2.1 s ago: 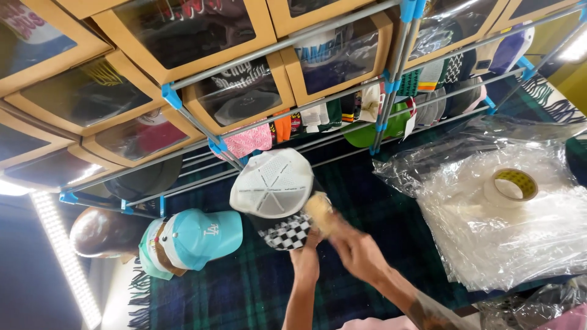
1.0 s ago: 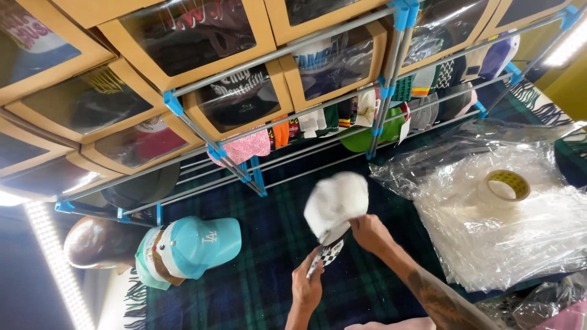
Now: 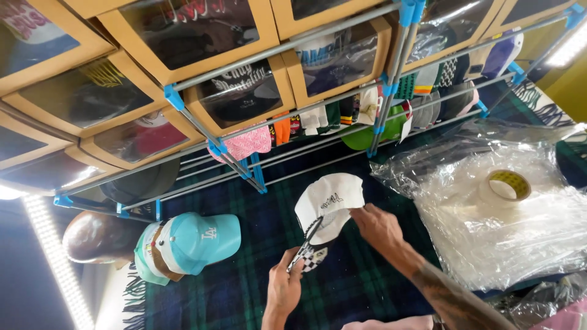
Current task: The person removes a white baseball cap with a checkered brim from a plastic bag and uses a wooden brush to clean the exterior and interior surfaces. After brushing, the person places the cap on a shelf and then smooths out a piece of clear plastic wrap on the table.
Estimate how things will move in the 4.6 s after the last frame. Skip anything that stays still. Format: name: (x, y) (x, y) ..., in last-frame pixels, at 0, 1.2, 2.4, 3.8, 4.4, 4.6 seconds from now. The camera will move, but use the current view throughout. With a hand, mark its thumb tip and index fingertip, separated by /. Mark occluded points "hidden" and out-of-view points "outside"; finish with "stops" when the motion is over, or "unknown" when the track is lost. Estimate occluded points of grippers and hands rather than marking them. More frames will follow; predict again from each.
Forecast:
white cap with checkered brim: (326, 213) (321, 224) (316, 210) (304, 217) (337, 231) (340, 236)
wooden brush: hidden (324, 223) (333, 199) (397, 223) hidden hidden
left hand: (301, 257)/(304, 248) (328, 257)/(316, 219) (329, 247)/(319, 224) (287, 245)/(281, 221) (308, 240)/(293, 223) (303, 227)/(298, 244)
right hand: (354, 214)/(355, 210) (325, 230)/(320, 204) (340, 215)/(332, 194) (388, 237)/(398, 226) (354, 206)/(356, 213) (346, 196)/(349, 206)

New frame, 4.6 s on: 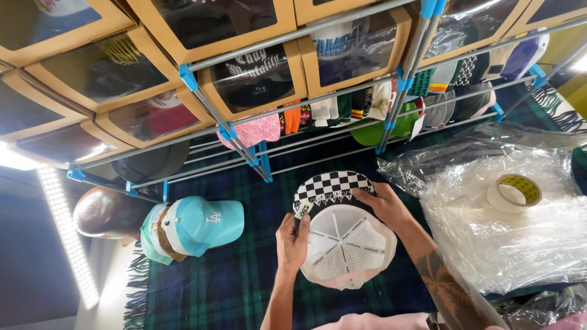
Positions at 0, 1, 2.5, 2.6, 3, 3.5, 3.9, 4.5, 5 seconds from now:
white cap with checkered brim: (344, 229) (321, 196) (350, 235) (351, 238) (346, 241) (347, 231) (343, 231) (355, 204) (339, 216)
left hand: (308, 217)/(301, 234) (312, 227)/(291, 209) (329, 214)/(325, 209) (337, 216)/(338, 210) (336, 205)/(334, 197) (326, 210)/(313, 192) (320, 240)/(327, 236) (294, 215)/(310, 211) (321, 227)/(324, 222)
right hand: (353, 190)/(355, 201) (380, 206)/(358, 201) (372, 215)/(365, 199) (367, 216)/(359, 200) (362, 215)/(355, 201) (363, 208)/(356, 199) (362, 215)/(352, 210) (361, 221)/(345, 222) (384, 218)/(360, 223)

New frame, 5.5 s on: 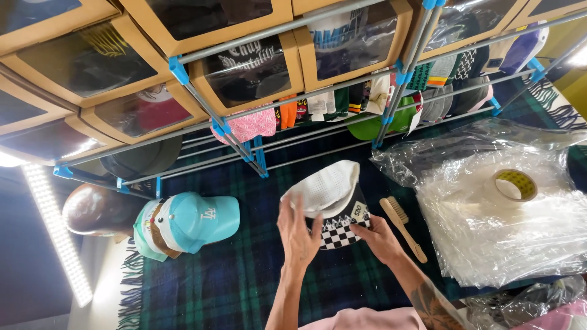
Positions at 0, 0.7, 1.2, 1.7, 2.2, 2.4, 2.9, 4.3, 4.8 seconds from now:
white cap with checkered brim: (328, 202) (352, 246) (322, 212) (322, 226) (349, 198) (343, 197) (325, 206) (346, 138) (338, 136)
left hand: (319, 212)/(301, 189) (300, 216)/(332, 230) (273, 213)/(298, 199) (306, 211)/(308, 199) (307, 181)/(290, 169) (319, 220)/(320, 211) (295, 222)/(296, 216) (321, 131)/(314, 131) (332, 145)/(330, 137)
right hand: (350, 225)/(343, 219) (348, 213)/(345, 203) (346, 225)/(347, 212) (349, 230)/(346, 220) (352, 230)/(344, 227) (339, 229)/(332, 228) (361, 212)/(357, 213) (372, 225)/(368, 218) unknown

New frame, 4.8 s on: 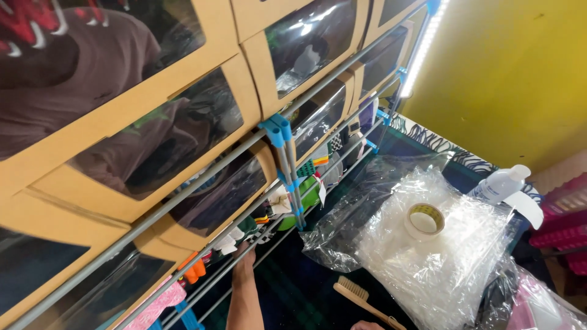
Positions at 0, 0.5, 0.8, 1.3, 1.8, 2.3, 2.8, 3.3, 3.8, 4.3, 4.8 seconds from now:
white cap with checkered brim: (263, 233) (268, 233) (272, 232) (272, 230) (269, 229) (272, 224) stops
clear plastic bag: (358, 206) (358, 206) (358, 206) (358, 206) (358, 206) (357, 222) outside outside outside outside outside
left hand: (262, 244)/(257, 237) (268, 230)/(261, 231) (264, 225)/(260, 231) (259, 219)/(250, 228) (273, 237)/(273, 240) (320, 264)/(306, 256) outside outside outside (345, 329)/(356, 318) (339, 305)/(336, 303)

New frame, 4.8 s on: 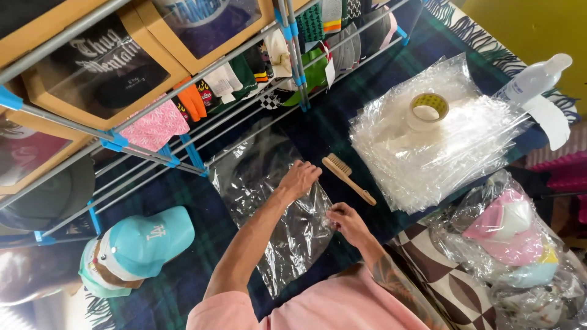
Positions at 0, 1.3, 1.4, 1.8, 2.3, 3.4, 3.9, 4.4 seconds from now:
clear plastic bag: (272, 209) (269, 204) (268, 202) (274, 183) (270, 190) (256, 198) (265, 200) (265, 204)
left hand: (318, 178)/(316, 176) (312, 176)/(313, 174) (317, 177)/(316, 171) (315, 257)/(311, 228) (329, 211)/(331, 199) (316, 270)/(307, 240) (337, 232)/(337, 211) (321, 189)/(309, 169)
right hand: (325, 212)/(330, 211) (343, 220)/(348, 213) (345, 219)/(348, 213) (359, 213)/(356, 211) (352, 228)/(352, 225) (332, 218)/(325, 208) (348, 232)/(352, 231) (356, 241)/(362, 244)

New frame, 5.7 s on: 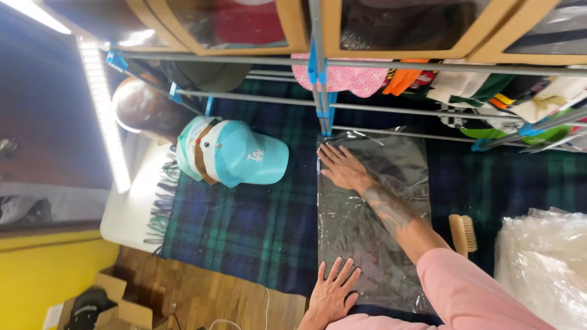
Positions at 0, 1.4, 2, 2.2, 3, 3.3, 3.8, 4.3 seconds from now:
clear plastic bag: (374, 223) (393, 216) (382, 228) (380, 227) (386, 222) (400, 213) (390, 199) (387, 212)
left hand: (359, 293)/(361, 268) (402, 255)/(405, 231) (348, 289)/(346, 267) (347, 289)/(344, 266) (324, 242)/(348, 231) (343, 243)/(351, 235) (339, 211)/(338, 219) (348, 229)/(352, 209)
right hand: (321, 173)/(317, 152) (390, 274)/(399, 252) (328, 177)/(327, 155) (335, 163)/(339, 143) (439, 273)/(435, 267) (465, 265)/(449, 270) (443, 225)/(439, 233) (435, 236)/(442, 236)

